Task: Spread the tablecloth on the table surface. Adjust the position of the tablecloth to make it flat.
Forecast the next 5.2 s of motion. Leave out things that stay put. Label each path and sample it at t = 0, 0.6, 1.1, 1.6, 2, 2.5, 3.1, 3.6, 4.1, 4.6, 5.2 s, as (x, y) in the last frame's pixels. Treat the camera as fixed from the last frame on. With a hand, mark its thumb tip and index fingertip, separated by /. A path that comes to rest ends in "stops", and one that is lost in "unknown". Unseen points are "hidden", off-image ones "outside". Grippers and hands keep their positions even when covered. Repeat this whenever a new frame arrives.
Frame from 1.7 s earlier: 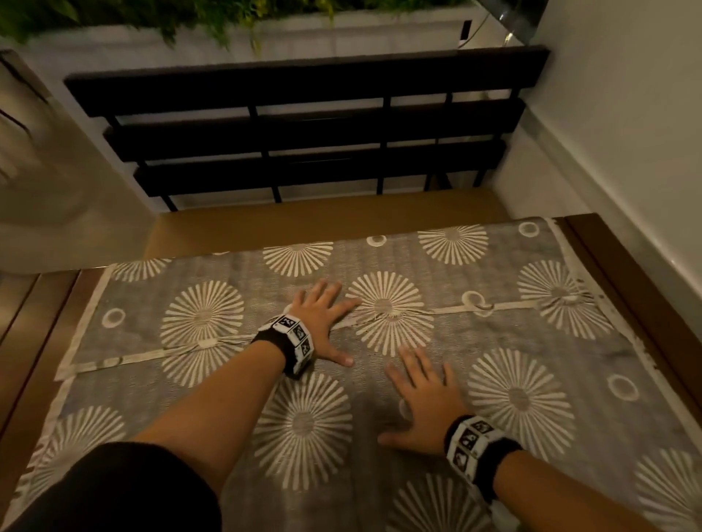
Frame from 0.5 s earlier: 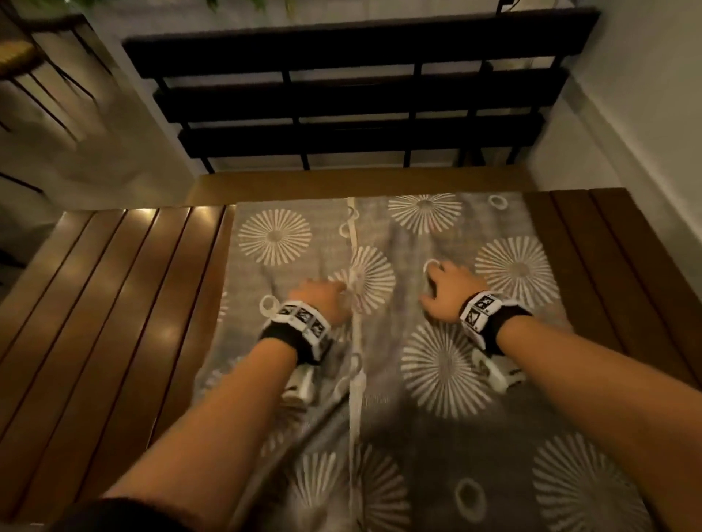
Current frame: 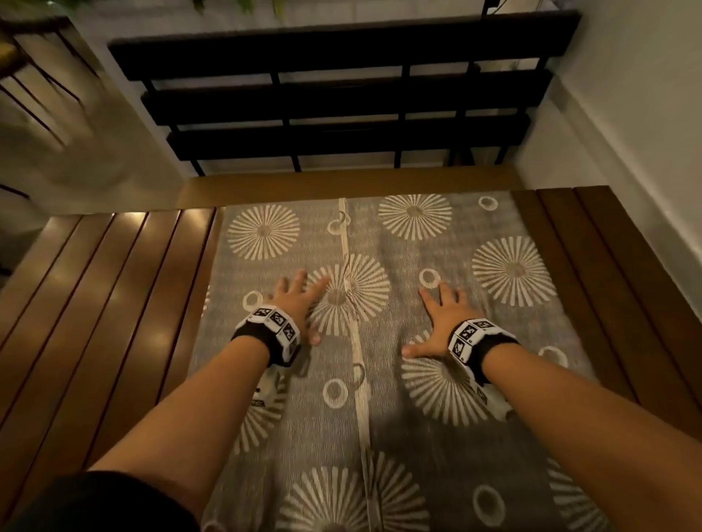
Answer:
grey and beige sunburst-patterned tablecloth: (362, 346) (358, 343) (335, 341) (341, 343) (323, 315) (315, 320) (361, 352) (416, 346) (465, 336) (480, 344) (513, 360)
left hand: (319, 341)/(327, 276) (336, 357)/(334, 305) (323, 359)/(314, 299) (338, 334)/(322, 316) (347, 351)/(342, 326) (341, 353)/(341, 346) (442, 412)/(430, 414) outside outside outside outside
right hand: (404, 353)/(422, 288) (389, 356)/(412, 293) (365, 353)/(387, 290) (377, 325)/(393, 301) (335, 254)/(326, 251) (330, 235)/(337, 240) (441, 201)/(432, 202) (589, 201)/(582, 192) (653, 224)/(650, 199) (624, 261)/(624, 245) (649, 310)/(644, 304)

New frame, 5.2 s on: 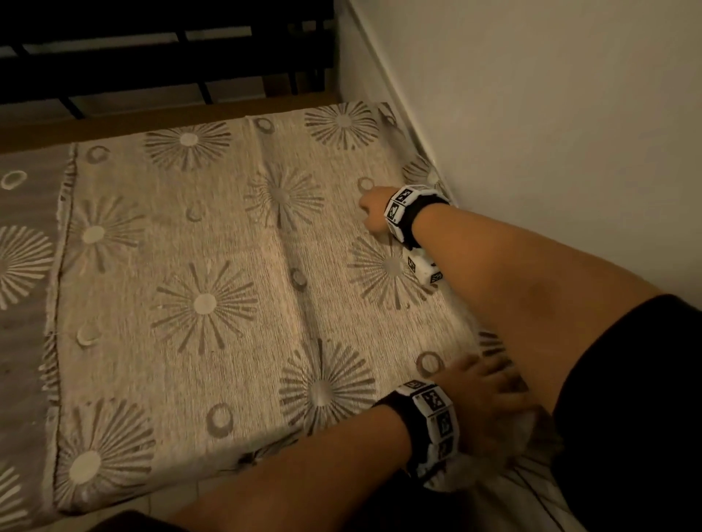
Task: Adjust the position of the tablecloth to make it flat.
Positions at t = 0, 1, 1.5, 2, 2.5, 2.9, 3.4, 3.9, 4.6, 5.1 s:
grey and beige sunburst-patterned tablecloth: (214, 296) (223, 288) (217, 275) (179, 266) (98, 313) (52, 323) outside outside outside outside
left hand: (493, 426)/(498, 406) (477, 415)/(481, 383) (437, 283)/(428, 282) (348, 252)/(337, 212) (70, 339)/(38, 331) (15, 380)/(27, 373) outside outside outside outside
right hand: (371, 221)/(373, 216) (391, 242)/(392, 204) (400, 211)/(402, 182) (399, 217)/(392, 183) (151, 203)/(152, 187) (14, 195)/(51, 153) outside outside outside outside

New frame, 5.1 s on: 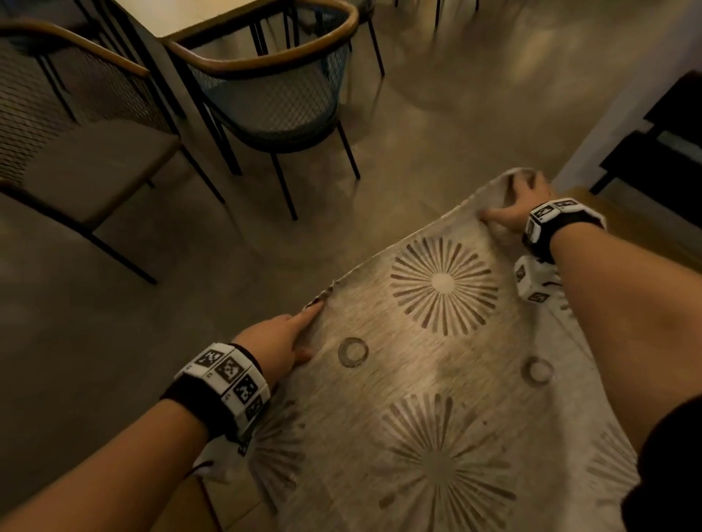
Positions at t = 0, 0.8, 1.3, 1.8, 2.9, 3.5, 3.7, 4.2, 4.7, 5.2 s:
grey and beige sunburst-patterned tablecloth: (472, 395) (470, 438) (436, 468) (434, 479) (489, 473) (529, 403) (531, 416) (514, 406) (524, 420) (558, 489)
left hand: (312, 349)/(321, 296) (225, 387)/(217, 370) (225, 397)/(223, 384) (229, 385)/(219, 371) (262, 345)/(246, 304) (487, 214)/(472, 191) (499, 202)/(486, 190) (530, 235)/(548, 217) (526, 208)/(531, 181) (554, 276)/(566, 249)
right hand: (477, 212)/(515, 174) (321, 307)/(327, 300) (271, 335)/(278, 329) (251, 331)/(266, 333) (376, 270)/(388, 257) (543, 245)/(565, 222) (539, 242)/(559, 221) (526, 246)/(554, 219) (536, 268)/(584, 242) (554, 301)/(585, 280)

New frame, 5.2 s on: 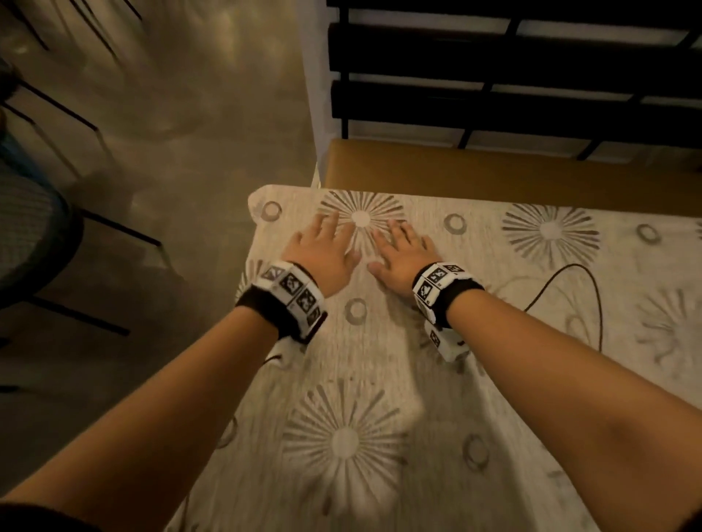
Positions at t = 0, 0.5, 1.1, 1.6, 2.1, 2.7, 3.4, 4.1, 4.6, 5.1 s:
grey and beige sunburst-patterned tablecloth: (461, 384) (507, 385) (643, 364) (688, 373) outside outside outside outside outside outside
left hand: (354, 249)/(347, 220) (447, 263)/(435, 231) (565, 266)/(528, 236) (684, 280)/(664, 241) outside outside outside outside outside outside
right hand: (369, 262)/(375, 229) (511, 259)/(513, 229) outside outside outside outside outside outside outside outside

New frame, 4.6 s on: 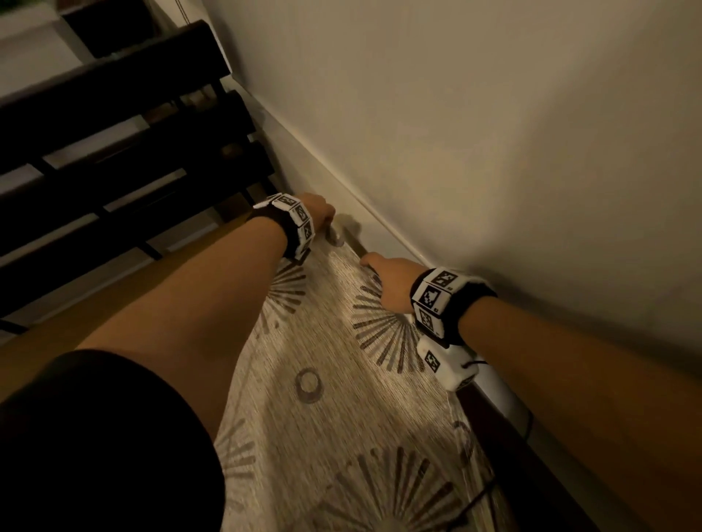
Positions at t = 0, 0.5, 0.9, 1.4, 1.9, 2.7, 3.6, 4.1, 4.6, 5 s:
grey and beige sunburst-patterned tablecloth: (318, 411) (315, 407) (276, 448) outside outside outside outside outside outside outside
left hand: (316, 234)/(324, 223) (319, 219)/(320, 193) (364, 261)/(363, 238) (438, 464)/(468, 434) outside outside/(556, 488) outside outside outside outside
right hand: (380, 295)/(360, 260) (389, 301)/(365, 269) (377, 301)/(381, 270) outside/(499, 429) outside outside outside outside outside outside

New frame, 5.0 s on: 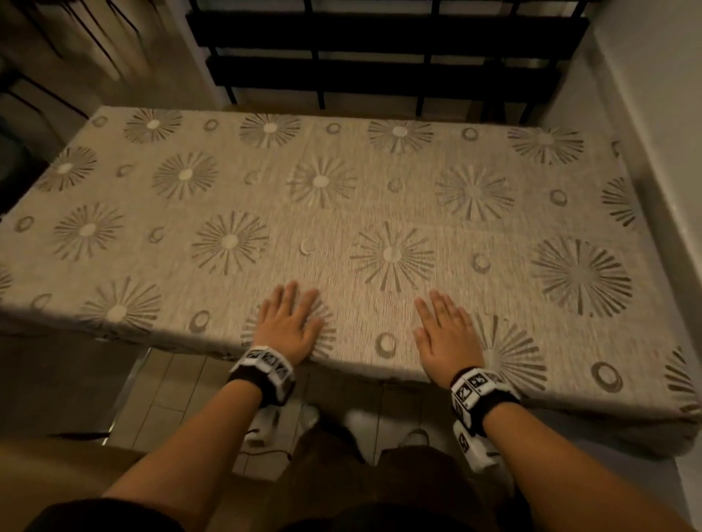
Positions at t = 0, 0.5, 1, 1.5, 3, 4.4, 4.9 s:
grey and beige sunburst-patterned tablecloth: (324, 230) (273, 216) (249, 211) (191, 210) (142, 214) (137, 188) (194, 200)
left hand: (319, 316)/(312, 286) (278, 278)/(278, 253) (137, 267)/(126, 245) (100, 279)/(104, 258) (35, 221)/(22, 208) (43, 231)/(21, 210) (75, 215)/(74, 190)
right hand: (421, 328)/(420, 298) (289, 271)/(296, 248) (280, 269)/(295, 245) (167, 265)/(179, 242) (23, 212)/(24, 200) (89, 115)/(108, 116) (158, 213)/(174, 196)

